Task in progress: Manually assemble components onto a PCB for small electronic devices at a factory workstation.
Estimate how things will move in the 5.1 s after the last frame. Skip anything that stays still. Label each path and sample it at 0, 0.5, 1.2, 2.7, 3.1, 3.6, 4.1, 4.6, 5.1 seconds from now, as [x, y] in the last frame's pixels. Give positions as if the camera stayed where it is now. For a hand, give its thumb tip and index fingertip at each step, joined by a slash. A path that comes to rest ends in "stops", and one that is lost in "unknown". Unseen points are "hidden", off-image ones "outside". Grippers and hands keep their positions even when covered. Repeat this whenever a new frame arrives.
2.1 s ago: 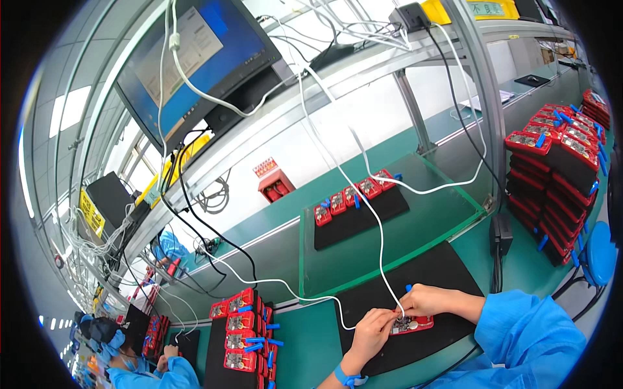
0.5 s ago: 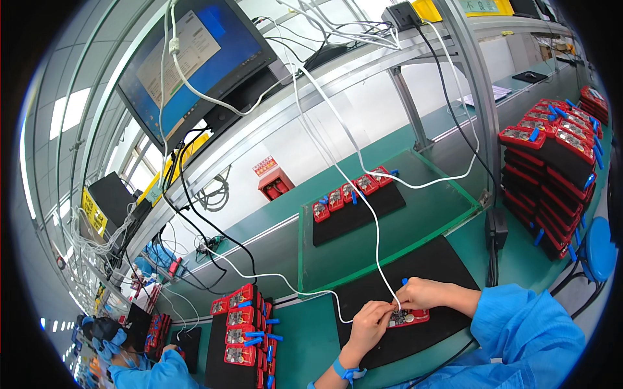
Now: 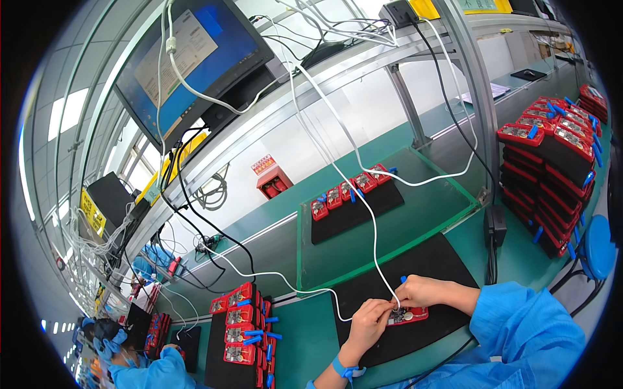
white test cable with probe pins: [376, 261] [374, 260] [373, 261] [389, 239] [393, 238] [398, 237] [395, 237] stops
black computer mouse: [323, 52] [323, 52] [323, 52] [323, 52] [323, 52] [323, 52] [317, 59] stops
left hand: [390, 310]/[393, 304] [390, 311]/[394, 305] [391, 312]/[393, 306] [352, 322]/[352, 302] [208, 328]/[161, 240] [323, 119]/[320, 91] [385, 70]/[331, 53] [380, 55]/[331, 54] [380, 56]/[331, 55]
right hand: [400, 306]/[395, 305] [399, 308]/[395, 306] [399, 309]/[400, 306] [399, 292]/[394, 294] [404, 294]/[398, 296] [405, 291]/[399, 291] [404, 294]/[400, 294] stops

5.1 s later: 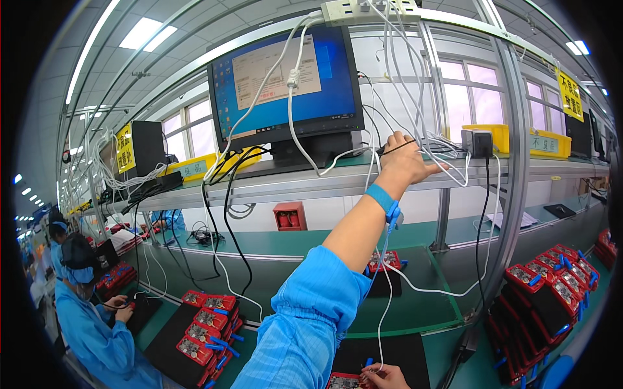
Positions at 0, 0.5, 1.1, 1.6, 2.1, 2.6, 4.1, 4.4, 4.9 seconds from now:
white test cable with probe pins: [380, 325] [379, 325] [379, 325] [380, 327] [380, 327] [380, 328] [379, 328] [382, 334] [364, 331]
black computer mouse: [393, 150] [393, 150] [394, 151] [395, 151] [394, 151] [393, 150] [395, 152] [409, 151] hidden
left hand: [446, 172]/[408, 148] [446, 174]/[405, 145] [450, 173]/[414, 146] [452, 164]/[411, 145] [450, 167]/[410, 145] [444, 165]/[405, 150] [443, 171]/[404, 136] [420, 267]/[418, 243] [353, 378]/[352, 375]
right hand: [366, 372]/[363, 371] [367, 372]/[363, 371] [365, 375]/[360, 374] [366, 373]/[364, 372] [367, 374]/[364, 372] [367, 374]/[364, 373] [367, 375]/[363, 373] [370, 372]/[368, 371] [353, 371]/[352, 367]

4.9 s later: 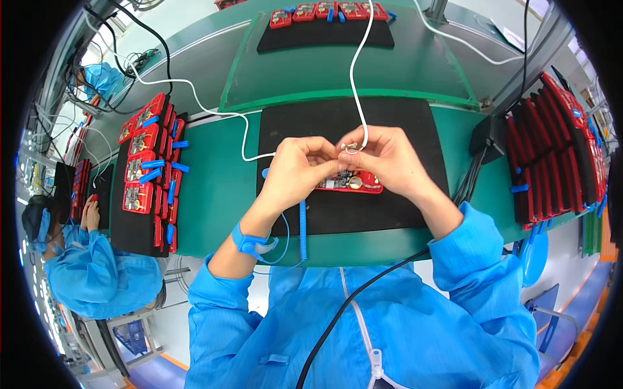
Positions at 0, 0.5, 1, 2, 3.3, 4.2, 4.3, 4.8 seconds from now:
white test cable with probe pins: [352, 83] [351, 98] [356, 110] [352, 116] [348, 121] [358, 118] stops
circuit board in red case: [349, 181] [349, 181] [349, 181] [349, 181] [349, 181] [338, 171] stops
left hand: [344, 166]/[342, 161] [339, 163]/[337, 158] [332, 172]/[334, 163] [335, 175]/[335, 166] [334, 172]/[336, 162] [321, 173]/[315, 159] [306, 185]/[301, 167] [274, 194]/[274, 185]
right hand: [344, 154]/[340, 147] [346, 155]/[342, 149] [349, 166]/[347, 160] [346, 164]/[343, 157] [346, 167]/[346, 162] stops

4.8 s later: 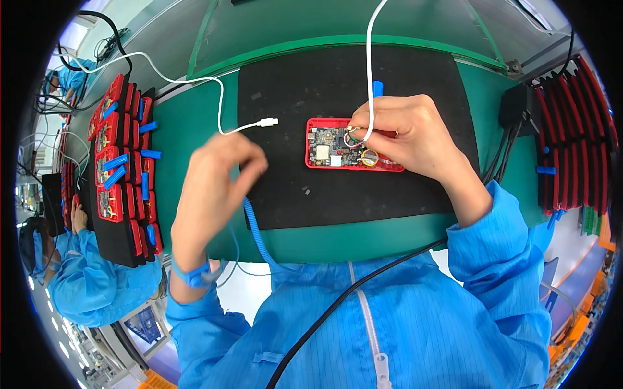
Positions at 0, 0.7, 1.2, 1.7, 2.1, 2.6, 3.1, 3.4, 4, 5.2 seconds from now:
white test cable with probe pins: [369, 68] [370, 64] [370, 61] [374, 61] [374, 61] [377, 61] [375, 63] [374, 49] [354, 39] [353, 40]
white USB cable: [221, 84] [226, 88] [230, 87] [232, 88] [232, 86] [233, 84] [233, 89] [231, 76] [219, 87] [219, 83]
left hand: [261, 175]/[260, 164] [271, 142]/[273, 134] [282, 142]/[285, 135] [286, 143]/[287, 134] [288, 143]/[288, 134] [290, 141]/[290, 133] [291, 143]/[292, 137] [292, 133]/[292, 126] [299, 138]/[295, 132] [299, 144]/[295, 124]
right hand: [360, 135]/[356, 128] [359, 137]/[356, 131] [359, 138]/[355, 131] [360, 135]/[355, 126] [365, 136]/[359, 128] [362, 134]/[358, 127] [362, 138]/[358, 132] [361, 125]/[359, 118] [349, 132]/[341, 124] [350, 131]/[342, 125]

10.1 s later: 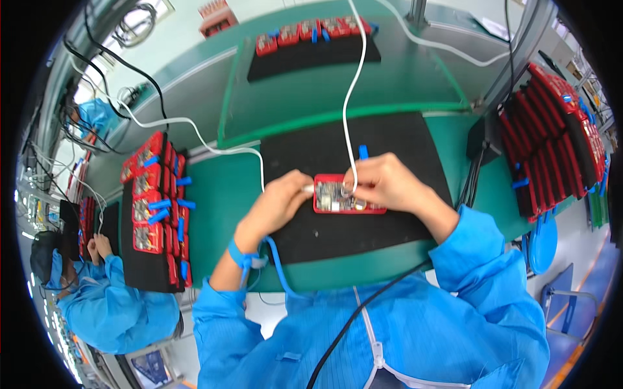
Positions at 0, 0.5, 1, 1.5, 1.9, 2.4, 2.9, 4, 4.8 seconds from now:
white test cable with probe pins: [345, 117] [386, 104] [395, 89] [395, 95] [392, 100] [380, 101] [374, 99] [374, 118] [360, 141]
white USB cable: [256, 152] [261, 154] [243, 154] stops
circuit board in red case: [349, 195] [349, 195] [347, 190] [268, 79] [272, 69] [264, 70] [264, 70] [264, 70] hidden
circuit board in red case: [148, 238] [148, 238] [148, 238] [148, 238] [148, 238] [148, 238] [151, 241] [341, 200] [342, 205]
left hand: [313, 194]/[314, 186] [308, 206]/[310, 196] [322, 199]/[335, 164] [256, 75]/[277, 63] [277, 84]/[276, 69] [280, 129]/[278, 122] [173, 249]/[160, 246] [336, 241]/[337, 231] [342, 187]/[338, 179]
right hand: [352, 188]/[352, 184] [373, 162]/[369, 156] [385, 151]/[384, 145] [384, 159]/[386, 152] [383, 164]/[382, 155] [378, 167]/[374, 162] [368, 167]/[362, 167] [364, 167]/[358, 159] [345, 181]/[341, 175]

